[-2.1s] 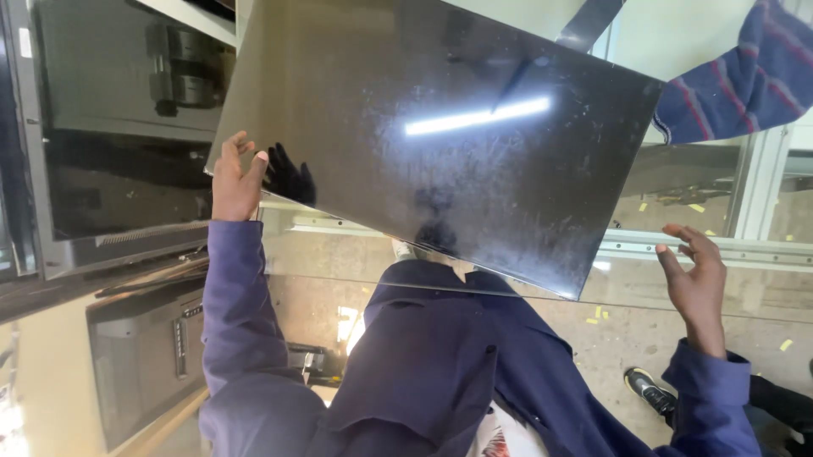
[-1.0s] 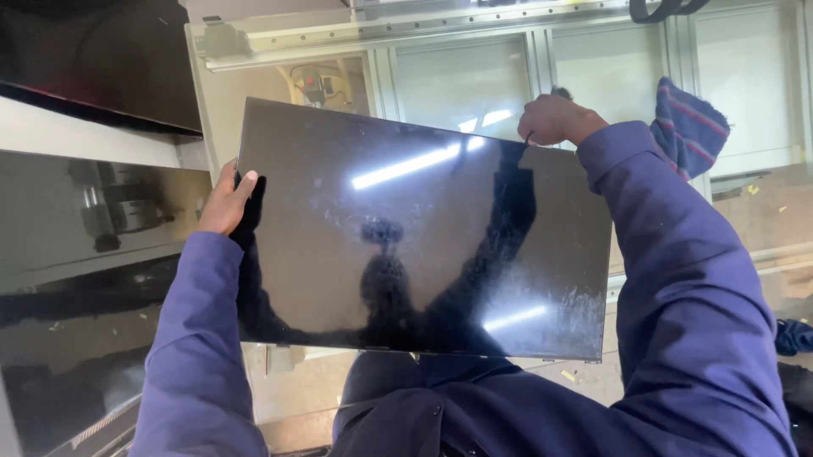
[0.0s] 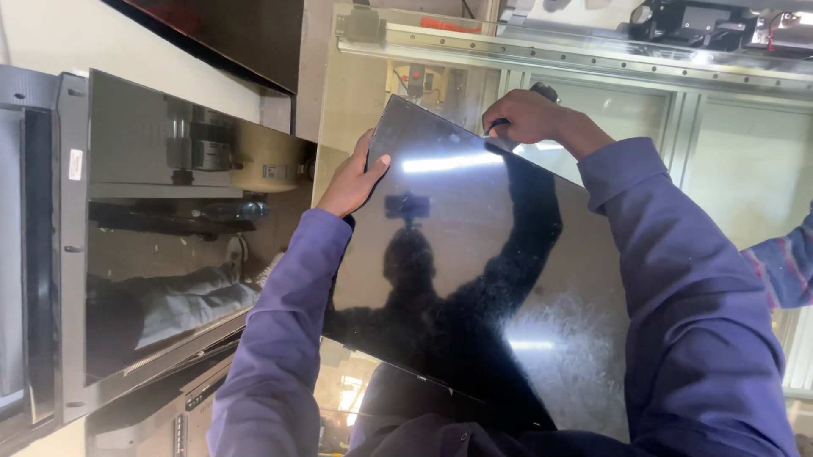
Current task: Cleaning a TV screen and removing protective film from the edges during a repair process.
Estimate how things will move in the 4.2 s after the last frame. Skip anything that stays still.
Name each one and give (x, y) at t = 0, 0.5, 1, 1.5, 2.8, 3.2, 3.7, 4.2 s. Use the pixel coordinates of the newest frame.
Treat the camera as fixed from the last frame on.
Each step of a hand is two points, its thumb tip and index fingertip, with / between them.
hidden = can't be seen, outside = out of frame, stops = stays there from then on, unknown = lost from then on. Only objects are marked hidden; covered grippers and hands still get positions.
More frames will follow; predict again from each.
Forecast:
black glossy TV screen panel: (495, 286) (504, 282) (507, 282) (514, 278) (511, 280) (515, 284) (515, 296) (515, 296)
dark strip of plastic film: (539, 96) (452, 107) (441, 107) (440, 100) (409, 87) (412, 89) (468, 102) (438, 326)
left hand: (390, 156)/(377, 125) (394, 157)/(381, 122) (390, 158)/(377, 122) (384, 107)/(395, 94) (382, 113)/(394, 101) (384, 114)/(390, 103) (353, 164)/(350, 142) (407, 366)/(404, 328)
right hand: (489, 134)/(492, 134) (438, 115)/(438, 116) (431, 112)/(434, 115) (428, 111)/(430, 113) (394, 98)/(397, 101) (404, 81)/(406, 89) (486, 93)/(481, 92) (462, 287)/(454, 282)

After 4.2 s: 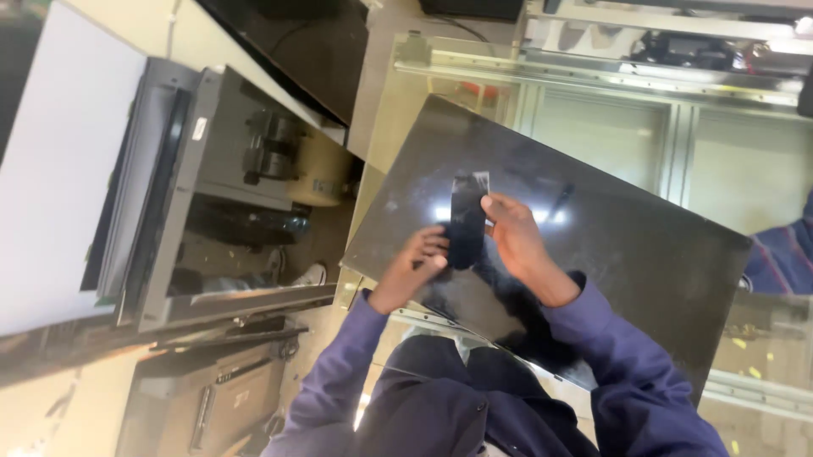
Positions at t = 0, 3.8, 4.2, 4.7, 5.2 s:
left hand: (439, 256)/(439, 229) outside outside (287, 424)/(296, 420) (364, 333)/(378, 333)
right hand: (488, 200)/(482, 198) (192, 452)/(199, 444) outside outside/(319, 452) (452, 450)/(433, 436)

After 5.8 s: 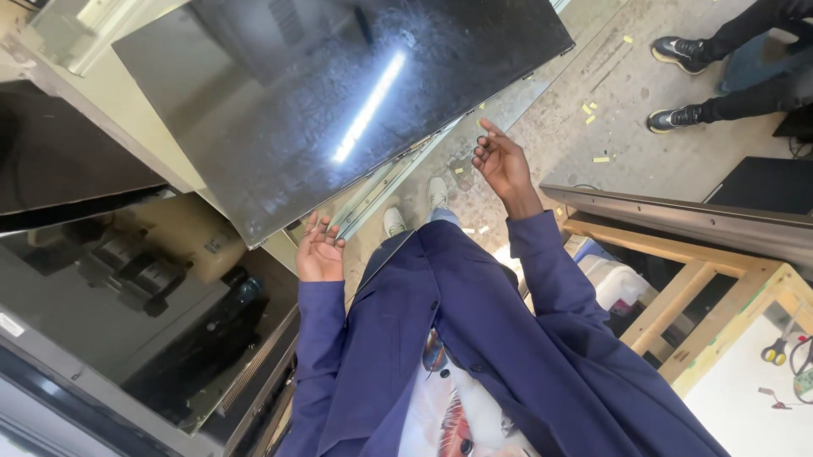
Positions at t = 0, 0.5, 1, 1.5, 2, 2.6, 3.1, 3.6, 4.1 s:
black glossy TV screen panel: (337, 83) (337, 83) (337, 83) (371, 70) (368, 70) (363, 70) (366, 74) (368, 64) (365, 47)
narrow green circuit board: hidden hidden hidden hidden hidden (422, 167) (421, 167) (420, 161) (408, 153)
left hand: (314, 233)/(315, 215) (314, 242)/(312, 224) (319, 240)/(314, 219) (342, 230)/(335, 210) (404, 180)/(390, 169) (414, 180)/(404, 181) (419, 183)/(411, 178) (417, 178)/(405, 165) (408, 170)/(391, 151)
right hand: (490, 135)/(481, 122) (499, 123)/(491, 110) (502, 123)/(487, 109) (502, 120)/(490, 107) (500, 116)/(488, 108) (496, 115)/(487, 108) (495, 115)/(484, 105) (494, 111)/(484, 97) (496, 101)/(493, 83)

